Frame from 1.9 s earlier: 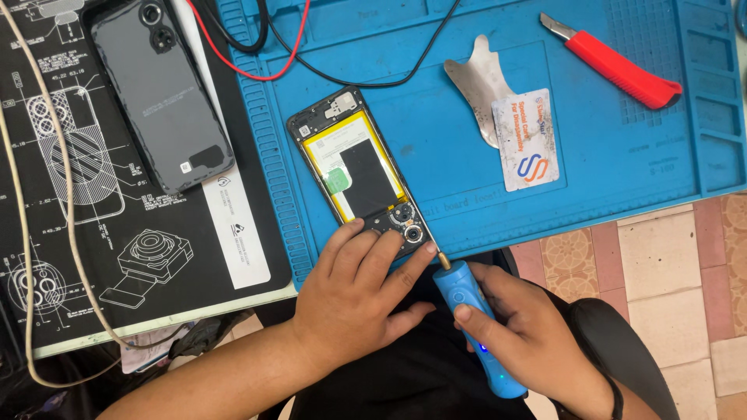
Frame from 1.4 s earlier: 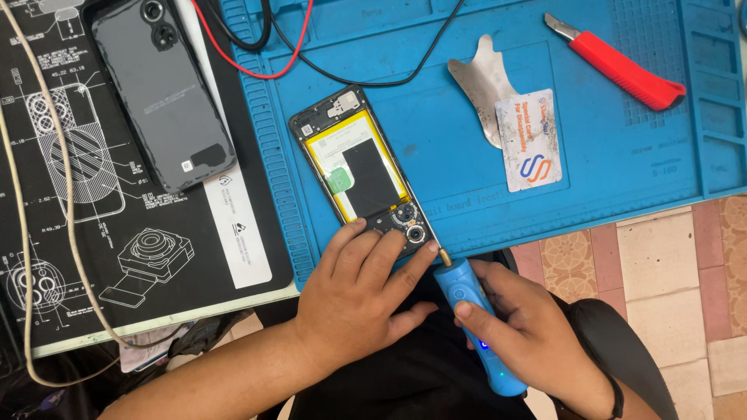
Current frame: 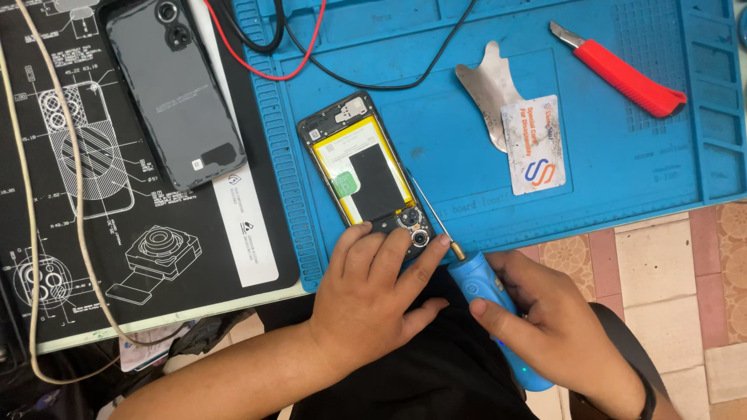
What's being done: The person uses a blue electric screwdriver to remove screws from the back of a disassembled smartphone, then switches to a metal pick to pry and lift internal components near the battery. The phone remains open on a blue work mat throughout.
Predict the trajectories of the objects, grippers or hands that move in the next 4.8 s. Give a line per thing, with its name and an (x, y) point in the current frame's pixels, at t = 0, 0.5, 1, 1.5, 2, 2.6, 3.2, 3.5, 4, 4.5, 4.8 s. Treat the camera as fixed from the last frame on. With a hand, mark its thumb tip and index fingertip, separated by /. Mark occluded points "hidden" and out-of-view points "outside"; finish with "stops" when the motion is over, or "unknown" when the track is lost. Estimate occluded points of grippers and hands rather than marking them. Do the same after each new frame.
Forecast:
blue electric rotary screwdriver: (497, 318) (493, 321) (490, 321) (492, 322) (492, 322) (490, 321) (532, 317) (509, 355) (520, 369) (572, 306) (584, 317)
left hand: (439, 304)/(445, 241) (440, 307)/(442, 242) (441, 306)/(443, 241) (444, 306)/(440, 238) (442, 304)/(439, 238) (443, 306)/(441, 240) (399, 303)/(409, 276) (402, 366)/(395, 335) (342, 348)/(339, 332) (213, 352)/(208, 350) (185, 300)/(185, 297)
right hand: (478, 307)/(472, 261) (474, 310)/(471, 265) (473, 308)/(469, 266) (473, 307)/(470, 266) (474, 307)/(469, 264) (475, 309)/(468, 266) (515, 339)/(493, 290) (478, 375)/(475, 345) (489, 379)/(499, 375) (549, 309)/(552, 302) (578, 301)/(557, 300)

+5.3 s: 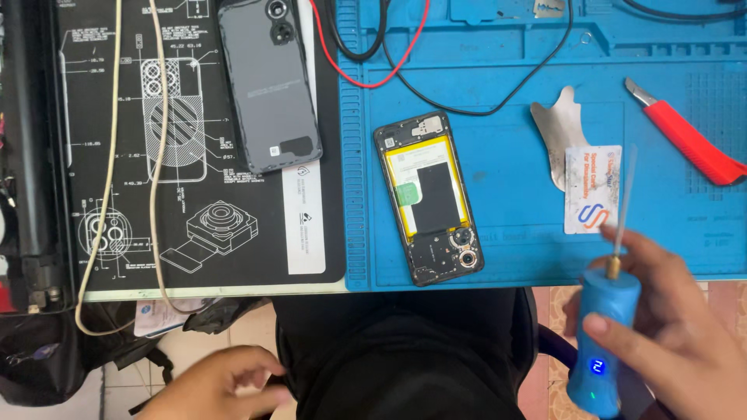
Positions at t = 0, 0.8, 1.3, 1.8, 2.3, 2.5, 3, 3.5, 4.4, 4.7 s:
blue electric rotary screwdriver: (603, 336) (535, 282) (529, 285) (515, 280) stops
left hand: (288, 395)/(281, 381) (466, 276)/(464, 188) (476, 283)/(468, 181) (472, 287)/(463, 181) (477, 281)/(467, 179) (473, 289)/(464, 180) (473, 286)/(464, 183) (473, 293)/(471, 182) (473, 311)/(466, 181) (475, 301)/(466, 182)
right hand: (598, 325)/(607, 245) (500, 255)/(507, 235) (492, 253)/(512, 238) (483, 256)/(505, 235) (483, 252)/(511, 241) (481, 252)/(509, 242) (480, 257)/(504, 229) (488, 275)/(509, 214) (478, 266)/(507, 198) (484, 264)/(507, 201)

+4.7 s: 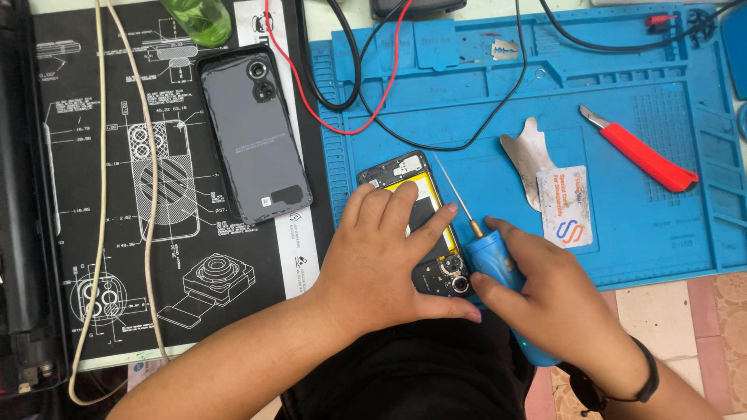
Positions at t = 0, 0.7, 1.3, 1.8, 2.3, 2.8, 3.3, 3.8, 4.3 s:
blue electric rotary screwdriver: (509, 294) (575, 350) (538, 367) (521, 401) (511, 409) (500, 403) outside (658, 311) outside
left hand: (474, 324)/(451, 209) (433, 254)/(412, 220) (433, 338)/(411, 272) (438, 339)/(414, 277) (433, 338)/(413, 278) (433, 334)/(414, 278) (442, 339)/(412, 276) (420, 332)/(379, 263) (411, 315)/(381, 272)
right hand: (478, 284)/(491, 220) (563, 378)/(546, 306) (527, 390)/(517, 328) outside/(500, 359) outside/(489, 363) outside/(485, 364) outside/(453, 384) (662, 331)/(678, 281) outside

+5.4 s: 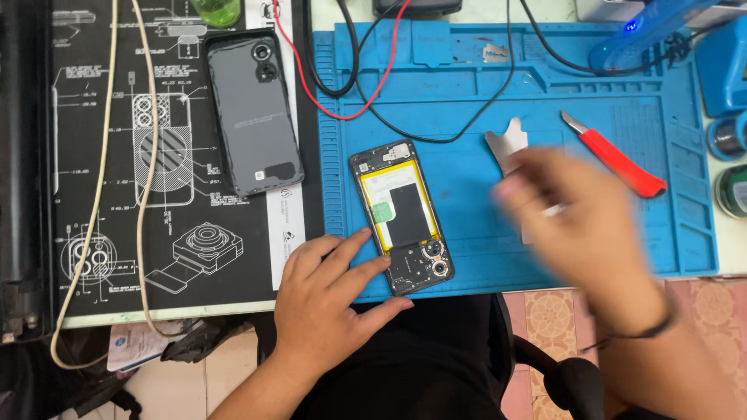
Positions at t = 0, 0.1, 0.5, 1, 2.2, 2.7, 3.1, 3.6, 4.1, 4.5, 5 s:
opened smartphone with exposed battery: (402, 218) (402, 218) (402, 217) (438, 215) (396, 240) (396, 240) (396, 240) (396, 240) (396, 240) (400, 243) (427, 236)
slim gray metal precision screwdriver: hidden hidden hidden hidden hidden hidden hidden hidden outside outside (574, 187)
left hand: (406, 304)/(382, 258) (407, 305)/(381, 260) (405, 295)/(377, 253) (404, 298)/(369, 243) (340, 268)/(292, 216) (326, 241)/(330, 217) (320, 243)/(324, 224) (324, 247)/(329, 229) (329, 264)/(317, 238) (361, 273)/(323, 235) (379, 269)/(359, 247)
right hand: (507, 193)/(522, 165) (450, 221)/(456, 193) (373, 178)/(382, 139) (456, 145)/(446, 145) (700, 23)/(678, 4) (678, 38)/(676, 12) (658, 38)/(656, 13) (662, 31)/(661, 4) outside outside (673, 129)/(642, 169)

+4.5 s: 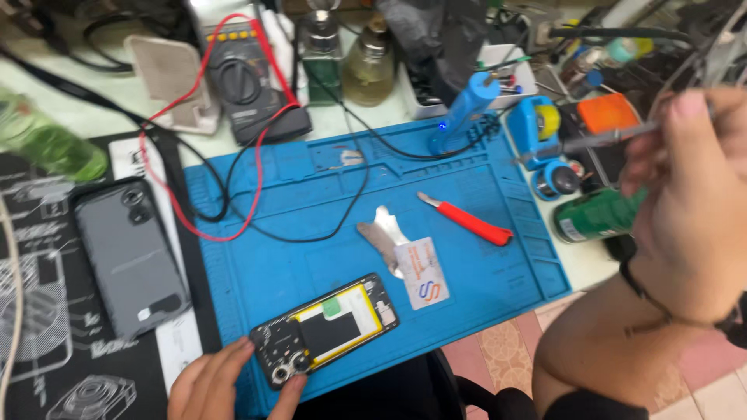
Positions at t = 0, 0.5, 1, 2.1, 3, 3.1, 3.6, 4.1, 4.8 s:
opened smartphone with exposed battery: (324, 330) (339, 323) (331, 324) (339, 318) (340, 326) stops
slim gray metal precision screwdriver: (619, 134) (447, 250) (423, 295) (434, 260) (421, 257) (421, 255) (414, 262) (417, 262) (421, 262)
left hand: (293, 372)/(244, 344) (301, 369)/(276, 354) (372, 353)/(366, 348) (356, 363)/(344, 283) (354, 363)/(355, 278) (353, 360)/(354, 281) (355, 360)/(353, 281) (352, 360)/(352, 281) (355, 354)/(349, 285)
right hand: (679, 100)/(668, 112) (494, 195)/(489, 225) (460, 248)/(455, 268) (458, 252)/(449, 247) (428, 252)/(426, 243) (427, 254)/(431, 246) (431, 268)/(432, 258) (415, 272)/(436, 249) (415, 277)/(426, 247)

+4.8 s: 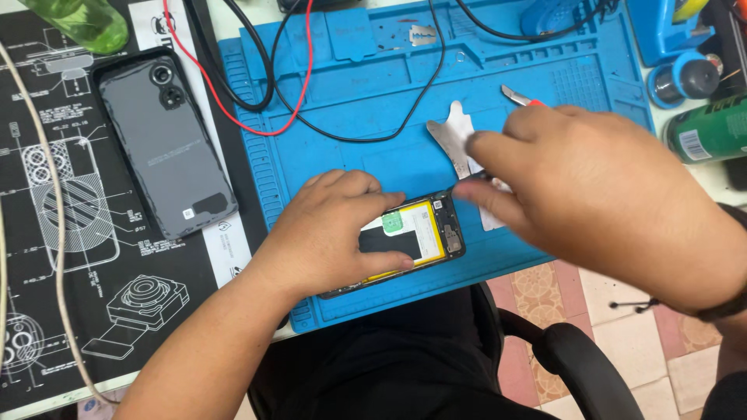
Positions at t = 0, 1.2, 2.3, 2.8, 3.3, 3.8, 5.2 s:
slim gray metal precision screwdriver: (490, 178) (492, 186) (523, 178) (507, 178) (486, 177) (483, 181) (516, 193)
left hand: (405, 273)/(400, 202) (406, 204)/(396, 186) (405, 232)/(396, 198) (397, 232)/(390, 199) (400, 230)/(390, 197) (401, 228)/(392, 197) (403, 229)/(399, 190)
right hand: (482, 196)/(497, 162) (519, 165)/(526, 178) (526, 177)/(559, 168) (471, 201)/(518, 188) (482, 206)/(469, 151) (496, 196)/(465, 165) (521, 191)/(539, 178)

